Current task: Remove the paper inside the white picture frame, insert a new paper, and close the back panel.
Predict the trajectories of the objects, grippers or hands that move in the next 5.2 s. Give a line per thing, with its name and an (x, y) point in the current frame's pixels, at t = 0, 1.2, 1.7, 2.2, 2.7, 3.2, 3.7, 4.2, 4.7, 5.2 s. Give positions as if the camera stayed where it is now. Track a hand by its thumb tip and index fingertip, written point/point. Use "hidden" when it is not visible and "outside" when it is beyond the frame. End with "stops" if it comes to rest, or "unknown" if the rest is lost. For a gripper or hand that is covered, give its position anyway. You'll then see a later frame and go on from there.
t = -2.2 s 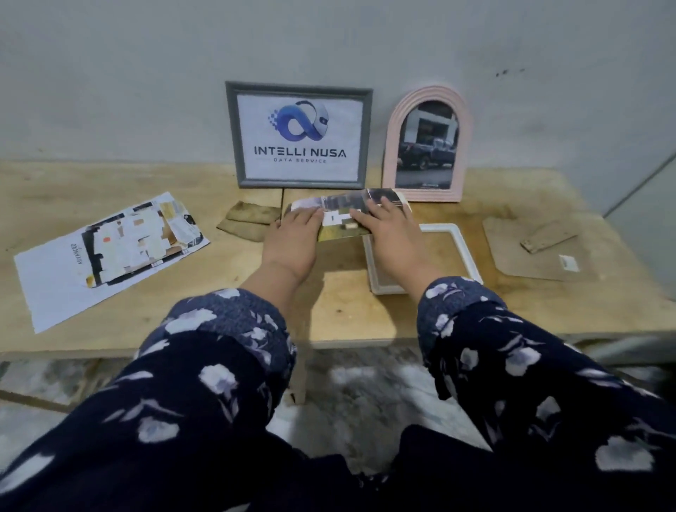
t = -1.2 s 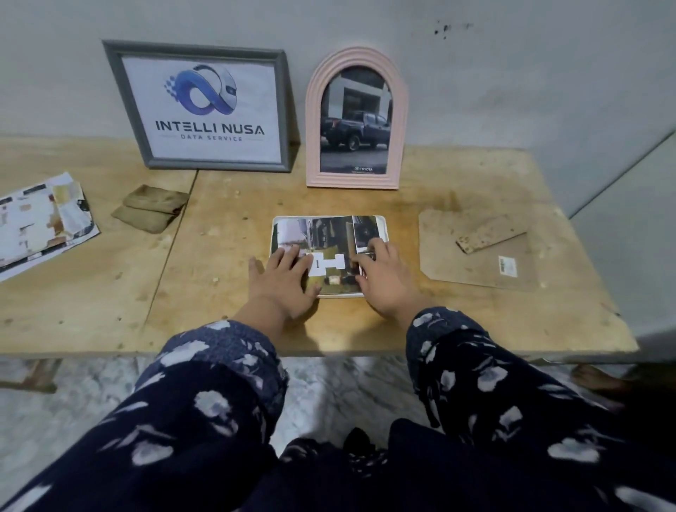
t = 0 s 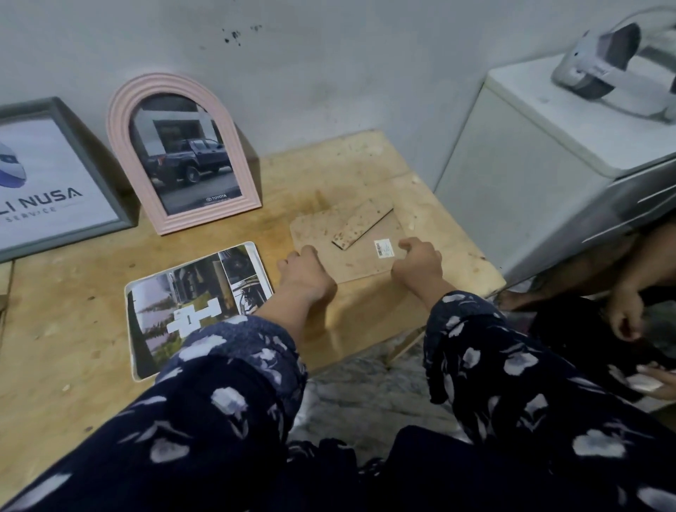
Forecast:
white picture frame: (199, 308) (199, 308) (199, 308) (192, 317) (192, 313) (190, 311) (193, 309) (193, 307) (181, 317) (164, 305)
brown frame back panel with stand: (351, 243) (195, 296) (202, 299) (205, 307) (207, 307) (207, 307) (209, 306) (211, 305) (201, 308) (193, 291)
left hand: (323, 276)/(310, 251) (154, 345)/(110, 313) (158, 352)/(124, 318) (153, 353)/(137, 335) (162, 355)/(151, 298) (167, 351)/(148, 299) (177, 352)/(164, 281) (174, 349)/(173, 277) (172, 352)/(117, 326) (91, 281)/(125, 312)
right hand: (402, 263)/(401, 242) (268, 308)/(263, 281) (271, 310)/(271, 283) (267, 310)/(265, 278) (270, 307)/(254, 282) (266, 315)/(246, 265) (270, 314)/(231, 257) (264, 315)/(236, 272) (260, 316)/(258, 276) (238, 330)/(226, 291)

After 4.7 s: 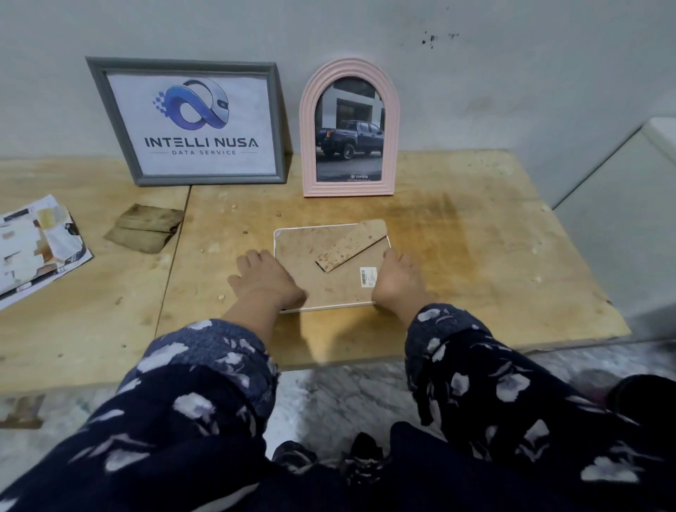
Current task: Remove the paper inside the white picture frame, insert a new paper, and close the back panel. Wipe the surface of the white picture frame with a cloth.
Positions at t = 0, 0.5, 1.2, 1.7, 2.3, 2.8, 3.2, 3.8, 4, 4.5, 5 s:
white picture frame: (333, 266) (338, 250) (282, 187) (293, 239) (286, 252) (268, 242) (268, 242) (268, 242) (268, 242) (275, 249) (279, 251)
car brochure paper: hidden hidden (279, 187) (290, 235) (283, 248) (262, 241) (262, 241) (262, 241) (262, 241) (266, 249) (276, 249)
brown frame back panel with stand: (333, 266) (339, 249) hidden hidden hidden hidden hidden hidden hidden hidden hidden
olive-brown cloth: (145, 228) (145, 228) (145, 228) (145, 228) (145, 228) (145, 228) (138, 226) (241, 200) (259, 184) (245, 217) (250, 255)
left hand: (307, 294)/(267, 260) (282, 215)/(287, 249) (223, 181)/(253, 202) (242, 227)/(251, 240) (238, 250)/(229, 256) (179, 289)/(133, 262) (176, 293)/(132, 265) (205, 283)/(173, 249) (269, 288)/(234, 256) (270, 294)/(225, 252) (272, 294)/(218, 253)
right hand: (383, 288)/(388, 253) (367, 293)/(364, 257) (338, 196)/(327, 182) (339, 240)/(329, 243) (314, 238)/(325, 232) (190, 243)/(179, 236) (159, 242)/(146, 234) (244, 208)/(242, 191) (268, 203)/(270, 193) (264, 224)/(241, 204) (269, 257)/(240, 239)

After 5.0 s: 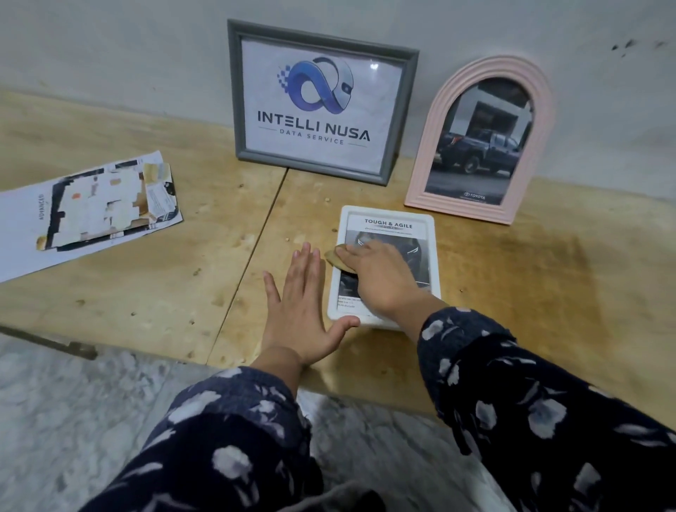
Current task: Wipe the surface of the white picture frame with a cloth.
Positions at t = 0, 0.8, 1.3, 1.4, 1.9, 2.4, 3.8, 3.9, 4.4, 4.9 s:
olive-brown cloth: (339, 258) (391, 212) (355, 258) (355, 278) (387, 223) (372, 267) (386, 304) (396, 304) (423, 224) (432, 276)
left hand: (358, 311)/(311, 248) (359, 315)/(332, 257) (360, 314)/(334, 259) (361, 315)/(334, 259) (363, 315)/(338, 258) (366, 319)/(337, 259) stops
right hand: (361, 266)/(334, 238) (398, 223)/(381, 203) (374, 270)/(354, 248) (370, 287)/(351, 263) (407, 226)/(385, 221) (393, 276)/(367, 257) (409, 310)/(386, 293) (423, 299)/(392, 284) (444, 239)/(425, 216) (452, 296)/(436, 259)

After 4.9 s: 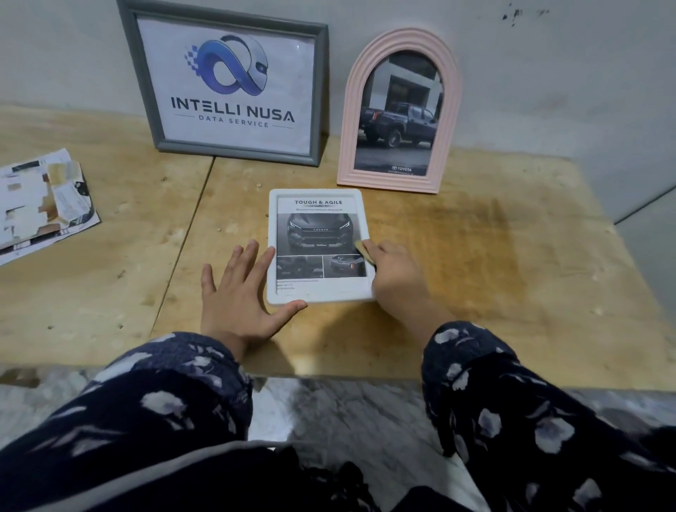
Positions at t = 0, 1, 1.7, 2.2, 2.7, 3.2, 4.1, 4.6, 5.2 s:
white picture frame: (320, 245) (312, 246) (311, 245) (314, 248) (314, 249) (323, 250) (323, 255) (321, 256) (119, 209)
car brochure paper: (320, 243) (312, 245) (312, 244) (315, 247) (314, 248) (323, 248) (323, 253) (321, 254) (118, 207)
olive-brown cloth: (364, 250) (343, 300) (258, 307) (300, 323) (283, 323) (330, 160) (327, 184) (373, 196) (166, 158)
left hand: (303, 298)/(270, 244) (282, 283)/(270, 248) (256, 289)/(271, 249) (263, 294)/(272, 247) (259, 296)/(273, 251) (272, 211)/(268, 202) (280, 211)/(273, 210) (286, 216)/(280, 212) outside
right hand: (384, 266)/(367, 233) (357, 318)/(361, 286) (283, 323)/(281, 289) (329, 323)/(314, 297) (314, 315)/(297, 283) (332, 171)/(329, 168) (331, 187)/(321, 192) (371, 202)/(368, 204) (176, 173)/(172, 172)

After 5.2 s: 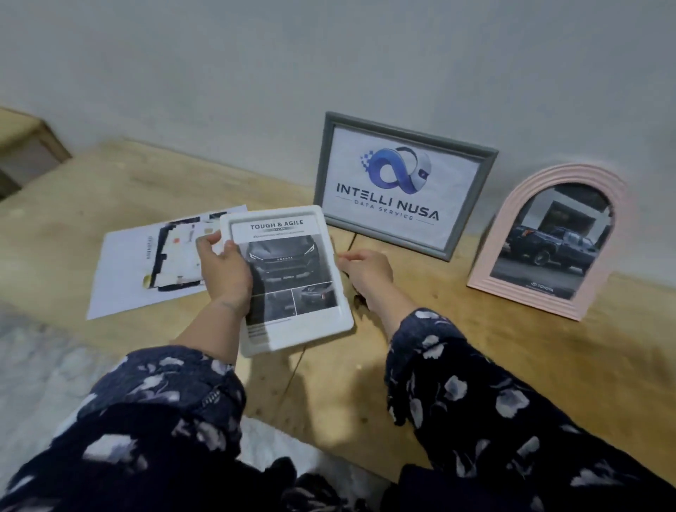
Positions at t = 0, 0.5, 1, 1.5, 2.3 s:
white picture frame: (287, 278) (170, 241) (304, 243) (602, 312) outside
car brochure paper: (287, 276) (169, 239) (304, 241) (604, 310) outside
olive-brown cloth: (350, 260) (262, 235) (283, 246) (309, 261) hidden
left hand: (223, 241)/(220, 235) (101, 203)/(97, 195) (256, 194)/(256, 185) (560, 246)/(560, 282) outside
right hand: (338, 257)/(336, 257) (283, 257)/(274, 244) (349, 230)/(344, 220) outside outside

